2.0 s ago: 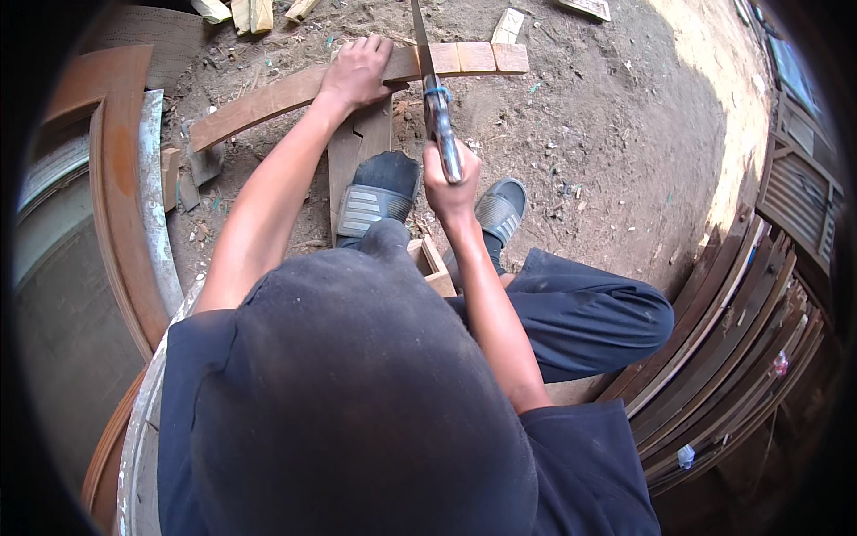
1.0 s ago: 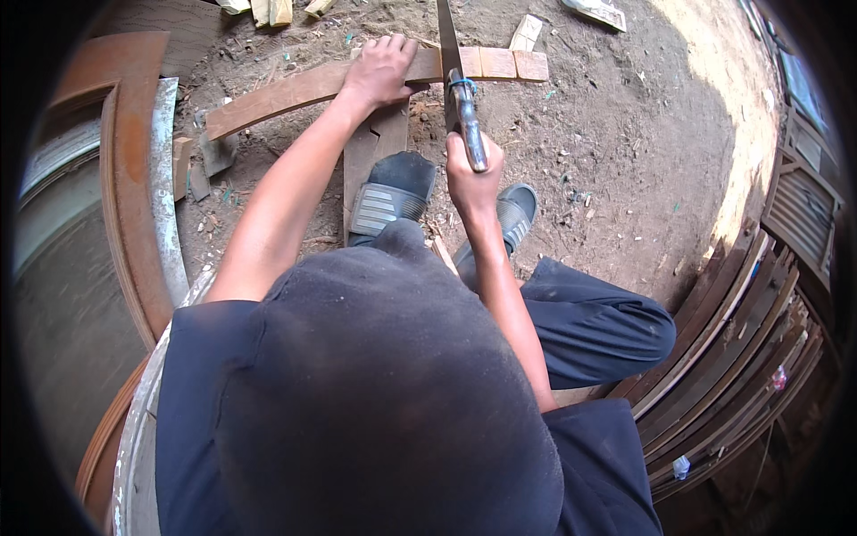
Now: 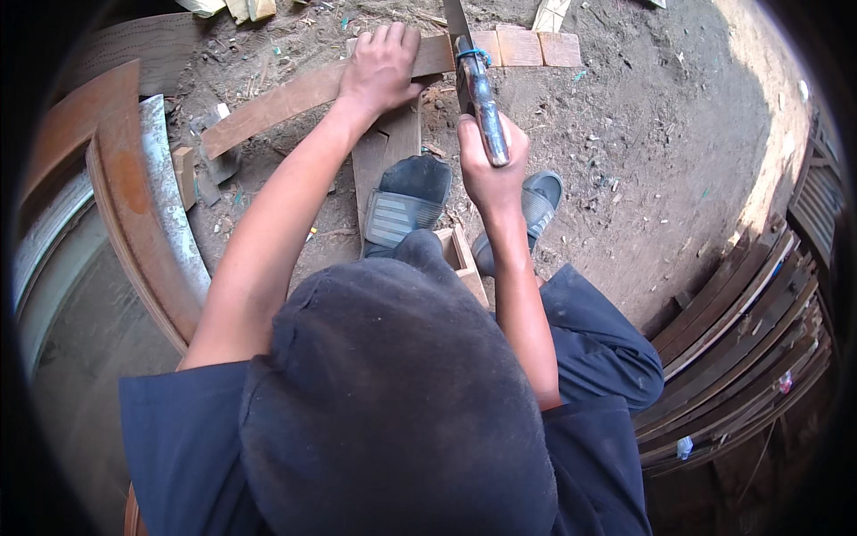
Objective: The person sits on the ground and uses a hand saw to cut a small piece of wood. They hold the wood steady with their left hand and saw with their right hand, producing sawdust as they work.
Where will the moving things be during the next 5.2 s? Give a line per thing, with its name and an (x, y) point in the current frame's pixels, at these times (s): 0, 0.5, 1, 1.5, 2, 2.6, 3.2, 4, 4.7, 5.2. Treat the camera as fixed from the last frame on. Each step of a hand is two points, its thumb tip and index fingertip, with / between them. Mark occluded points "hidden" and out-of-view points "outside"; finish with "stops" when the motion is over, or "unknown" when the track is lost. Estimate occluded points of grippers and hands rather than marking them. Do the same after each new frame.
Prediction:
hand saw with blue tie on handle: (467, 56) (479, 75) (467, 65) (464, 69) (466, 80) (478, 134) (481, 168) (471, 115) (485, 155) (485, 146)
right hand: (464, 135)/(469, 151) (469, 144)/(470, 157) (464, 132)/(467, 148) (457, 144)/(460, 155) (463, 158)/(466, 165) (475, 214)/(476, 218) (481, 247)/(481, 249) (466, 189)/(465, 194) (485, 223)/(485, 228) (489, 220)/(489, 225)

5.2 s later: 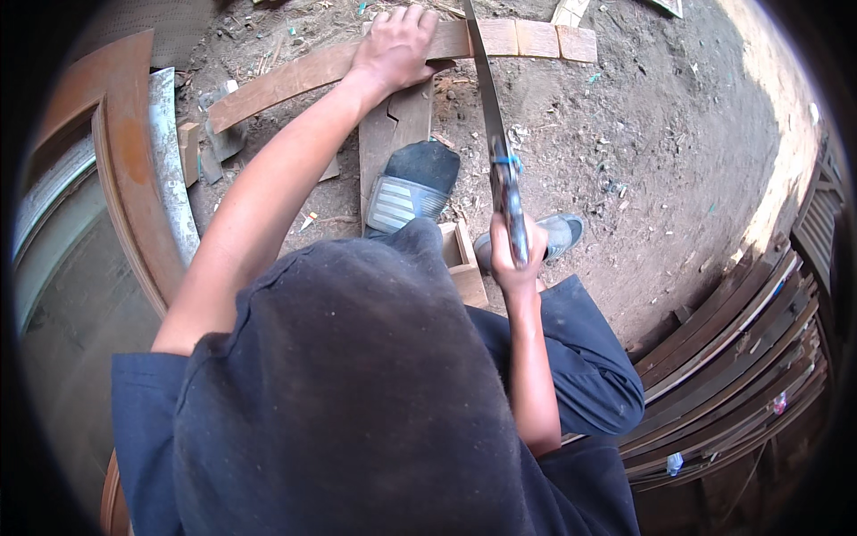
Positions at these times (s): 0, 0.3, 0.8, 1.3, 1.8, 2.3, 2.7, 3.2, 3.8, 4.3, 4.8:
hand saw with blue tie on handle: (498, 138) (495, 119) (486, 102) (483, 101) (483, 113) (484, 120) (481, 67) (519, 167) (540, 174) (514, 155) (507, 131)
long curved wood piece with notched end: (348, 59) (350, 56) (347, 51) (347, 50) (349, 49) (348, 49) (351, 48) (344, 47) (402, 58) (323, 54) (329, 58)
left hand: (428, 64)/(425, 22) (427, 62)/(426, 20) (428, 60)/(428, 21) (430, 59)/(431, 20) (431, 58)/(429, 18) (437, 59)/(435, 18) (434, 59)/(431, 15) (424, 54)/(421, 15) (400, 92)/(404, 32) (412, 70)/(401, 29) (429, 71)/(410, 26)
right hand: (496, 213)/(496, 218) (491, 198)/(491, 205) (474, 179)/(475, 187) (468, 181)/(468, 188) (470, 194)/(470, 203) (472, 200)/(473, 208) (460, 141)/(463, 153) (500, 252)/(499, 258) (511, 260)/(511, 265) (495, 248)/(497, 254) (496, 224)/(495, 233)

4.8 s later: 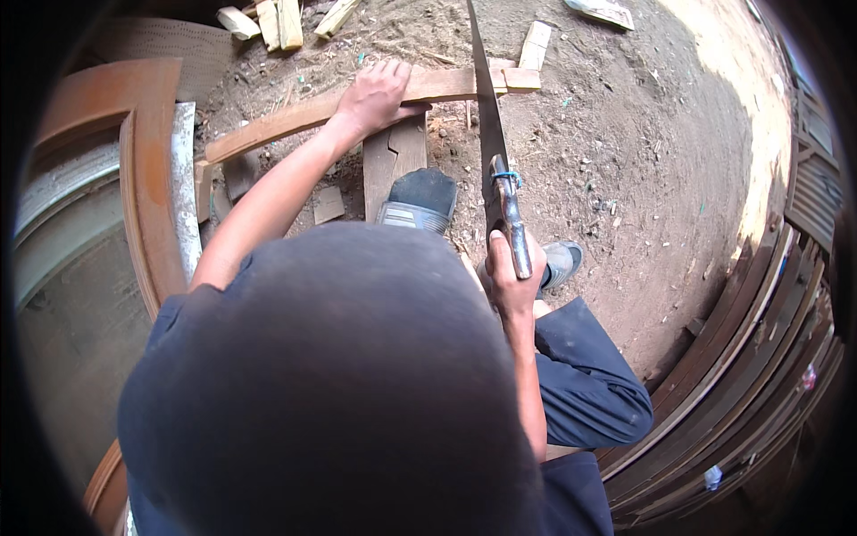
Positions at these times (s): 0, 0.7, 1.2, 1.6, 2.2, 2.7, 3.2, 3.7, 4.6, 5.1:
hand saw with blue tie on handle: (494, 149) (488, 145) (487, 152) (487, 155) (486, 152) (486, 153) (483, 150) (483, 155) (482, 175) (483, 176)
long curved wood piece with notched end: (335, 102) (339, 105) (339, 105) (338, 105) (358, 98) (368, 97) (372, 96) (368, 99) (374, 93) (373, 92)
left hand: (422, 112)/(403, 72) (418, 109)/(402, 76) (412, 106)/(403, 73) (410, 105)/(402, 74) (446, 104)/(453, 62) (434, 100)/(455, 58) (454, 106)/(450, 66) (458, 99)/(440, 70) (460, 104)/(445, 74) (460, 103)/(444, 76)
right hand: (495, 237)/(496, 247) (487, 229)/(489, 239) (487, 235)/(489, 244) (488, 236)/(491, 245) (486, 235)/(486, 241) (487, 234)/(488, 242) (484, 233)/(484, 239) (483, 241)/(485, 248) (480, 256)/(482, 264) (481, 256)/(483, 268)

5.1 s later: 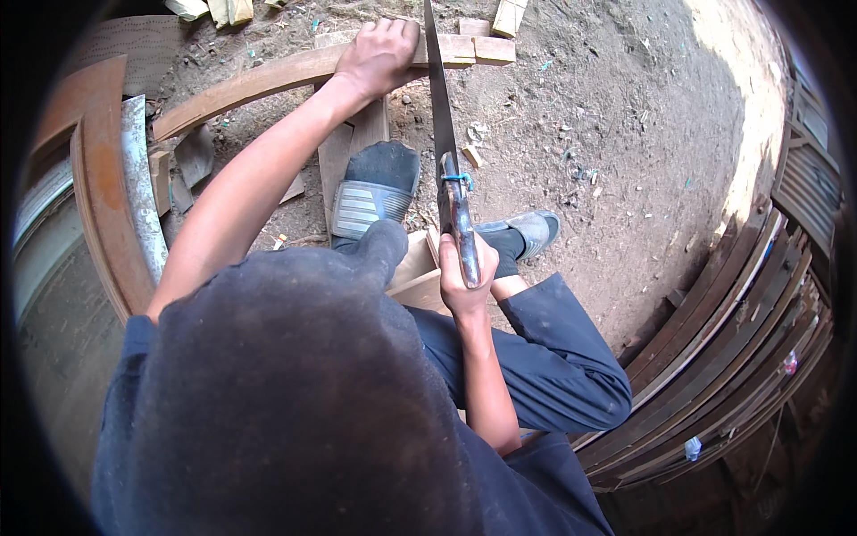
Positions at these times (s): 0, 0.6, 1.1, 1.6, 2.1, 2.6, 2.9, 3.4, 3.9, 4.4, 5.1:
hand saw with blue tie on handle: (446, 147) (444, 150) (447, 149) (445, 124) (443, 137) (448, 149) (443, 117) (450, 144) (463, 150) (459, 146) (452, 151)
long curved wood piece with notched end: (325, 62) (306, 68) (306, 69) (306, 69) (305, 70) (305, 69) (305, 70) (306, 70) (308, 61) stops
left hand: (422, 66)/(404, 38) (389, 66)/(382, 38) (385, 62)/(382, 38) (385, 64)/(384, 37) (384, 62)/(382, 38) (386, 62)/(381, 37) (385, 63)/(381, 37) (389, 63)/(383, 36) (393, 58)/(382, 25) (391, 59)/(382, 27) (391, 52)/(385, 30)
right hand: (446, 235)/(448, 248) (443, 240)/(445, 249) (445, 235)/(446, 240) (443, 217)/(443, 225) (443, 234)/(442, 240) (450, 248)/(449, 256) (444, 219)/(445, 231) (453, 245)/(454, 257) (469, 249)/(470, 260) (466, 247)/(466, 256) (456, 252)/(457, 260)

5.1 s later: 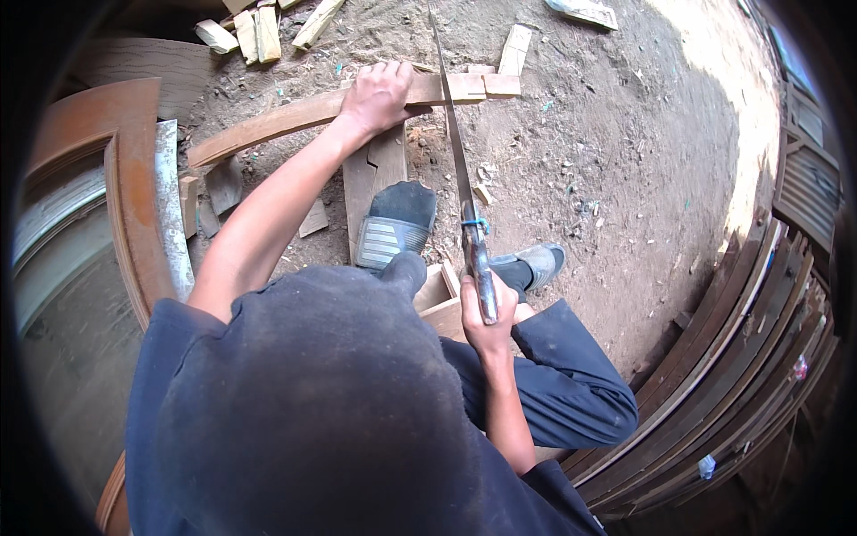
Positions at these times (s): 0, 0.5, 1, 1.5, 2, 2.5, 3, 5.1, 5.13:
hand saw with blue tie on handle: (465, 190) (464, 179) (462, 179) (456, 171) (461, 177) (464, 183) (462, 187) (456, 136) (454, 145)
right hand: (470, 281)/(470, 288) (465, 262)/(466, 265) (461, 259)/(461, 263) (454, 256)/(454, 263) (462, 259)/(461, 265) (465, 266)/(464, 275) (463, 265)/(461, 270) (451, 219)/(450, 228) (450, 219)/(450, 229)

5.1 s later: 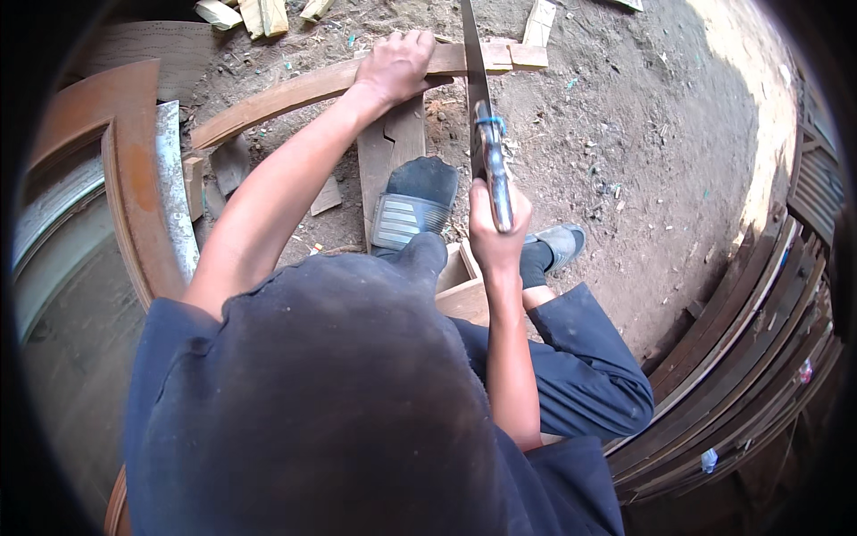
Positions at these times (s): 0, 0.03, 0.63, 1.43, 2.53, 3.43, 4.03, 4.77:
hand saw with blue tie on handle: (481, 105) (479, 114) (489, 161) (479, 125) (482, 132) (488, 158) (480, 104) (487, 166)
left hand: (425, 75)/(416, 44) (423, 74)/(415, 45) (427, 71)/(421, 42) (418, 56)/(417, 42) (416, 64)/(416, 44) (424, 68)/(418, 42) (425, 66)/(421, 41) (424, 59)/(417, 40)
right hand: (475, 191)/(474, 201) (475, 191)/(474, 201) (487, 251)/(484, 254) (475, 208)/(476, 218) (481, 214)/(482, 224) (487, 240)/(488, 250) (477, 185)/(476, 197) (484, 248)/(486, 260)

